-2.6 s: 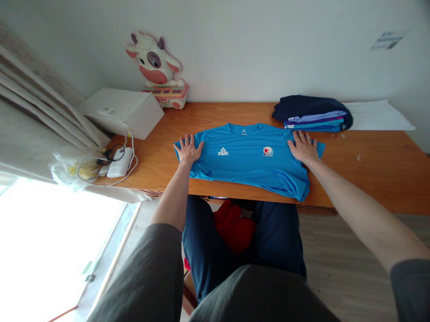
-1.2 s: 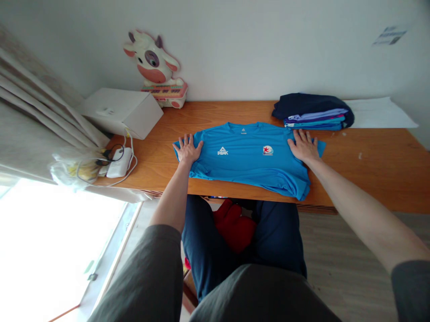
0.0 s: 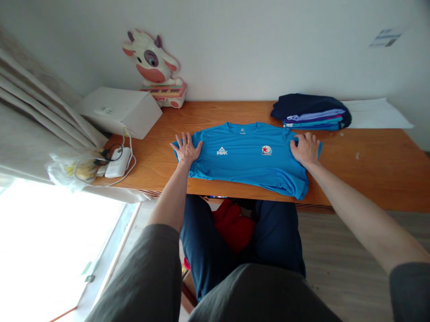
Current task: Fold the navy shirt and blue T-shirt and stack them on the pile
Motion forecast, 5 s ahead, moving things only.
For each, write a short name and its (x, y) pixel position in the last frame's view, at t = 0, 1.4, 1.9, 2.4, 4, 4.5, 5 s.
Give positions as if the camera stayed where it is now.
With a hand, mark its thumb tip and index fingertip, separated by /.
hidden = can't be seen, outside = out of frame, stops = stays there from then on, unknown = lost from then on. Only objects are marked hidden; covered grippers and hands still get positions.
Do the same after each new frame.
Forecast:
left hand: (201, 141)/(189, 134) (200, 142)/(191, 135) (198, 141)/(190, 135) (179, 149)/(169, 146) (185, 150)/(175, 135) (185, 154)/(169, 133) (188, 149)/(175, 129)
right hand: (293, 140)/(296, 137) (312, 148)/(319, 147) unknown

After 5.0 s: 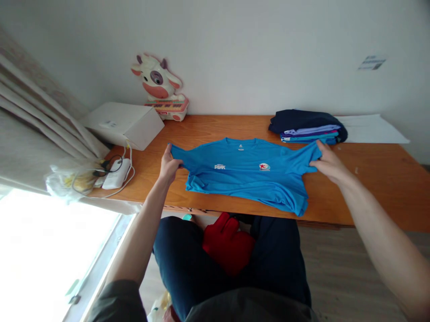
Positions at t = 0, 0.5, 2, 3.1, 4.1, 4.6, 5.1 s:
left hand: (186, 162)/(175, 142) (214, 152)/(220, 147) (215, 162)/(210, 151) (195, 149)/(197, 146) (195, 146)/(197, 142) (204, 148)/(202, 136) (204, 147)/(201, 139)
right hand: (303, 161)/(312, 135) (270, 155)/(262, 150) (261, 162)/(264, 151) (263, 150)/(268, 142) stops

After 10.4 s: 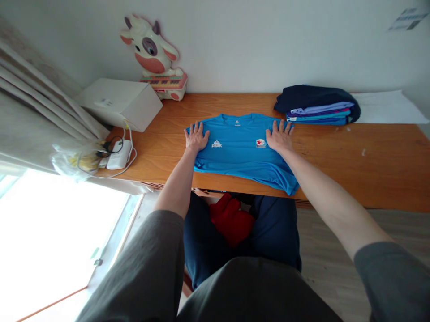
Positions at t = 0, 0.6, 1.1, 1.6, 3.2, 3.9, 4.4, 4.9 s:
blue T-shirt: (240, 148) (240, 148) (240, 148) (240, 148) (240, 148) (238, 148) (238, 150) (239, 159)
left hand: (209, 130)/(202, 122) (209, 130)/(202, 121) (209, 129)/(202, 122) (209, 129)/(202, 122) (202, 125)/(198, 118) (191, 165)/(194, 160) (177, 164)/(175, 162) (152, 192)/(148, 185)
right hand: (267, 129)/(277, 121) (268, 129)/(276, 121) (267, 130)/(276, 121) (267, 130)/(277, 121) (275, 225)/(264, 223) (286, 180)/(281, 171) (305, 177)/(310, 173) (348, 195)/(350, 188)

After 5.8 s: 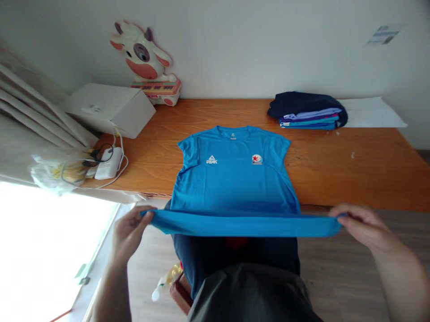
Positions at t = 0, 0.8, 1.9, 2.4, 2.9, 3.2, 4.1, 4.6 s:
blue T-shirt: (235, 181) (237, 161) (238, 161) (236, 161) (239, 163) (240, 165) stops
left hand: (154, 212)/(153, 209) (190, 133)/(186, 130) (171, 189)/(170, 187) (179, 184)/(179, 189) (175, 185)/(174, 190) (178, 187)/(177, 190) (177, 190)/(172, 194) (176, 191)/(173, 189)
right hand: (332, 216)/(329, 214) (284, 136)/(285, 128) (300, 201)/(300, 191) (292, 188)/(293, 187) (298, 190)/(299, 198) (300, 197)/(301, 200) (299, 199)/(308, 199) (303, 199)/(304, 191)

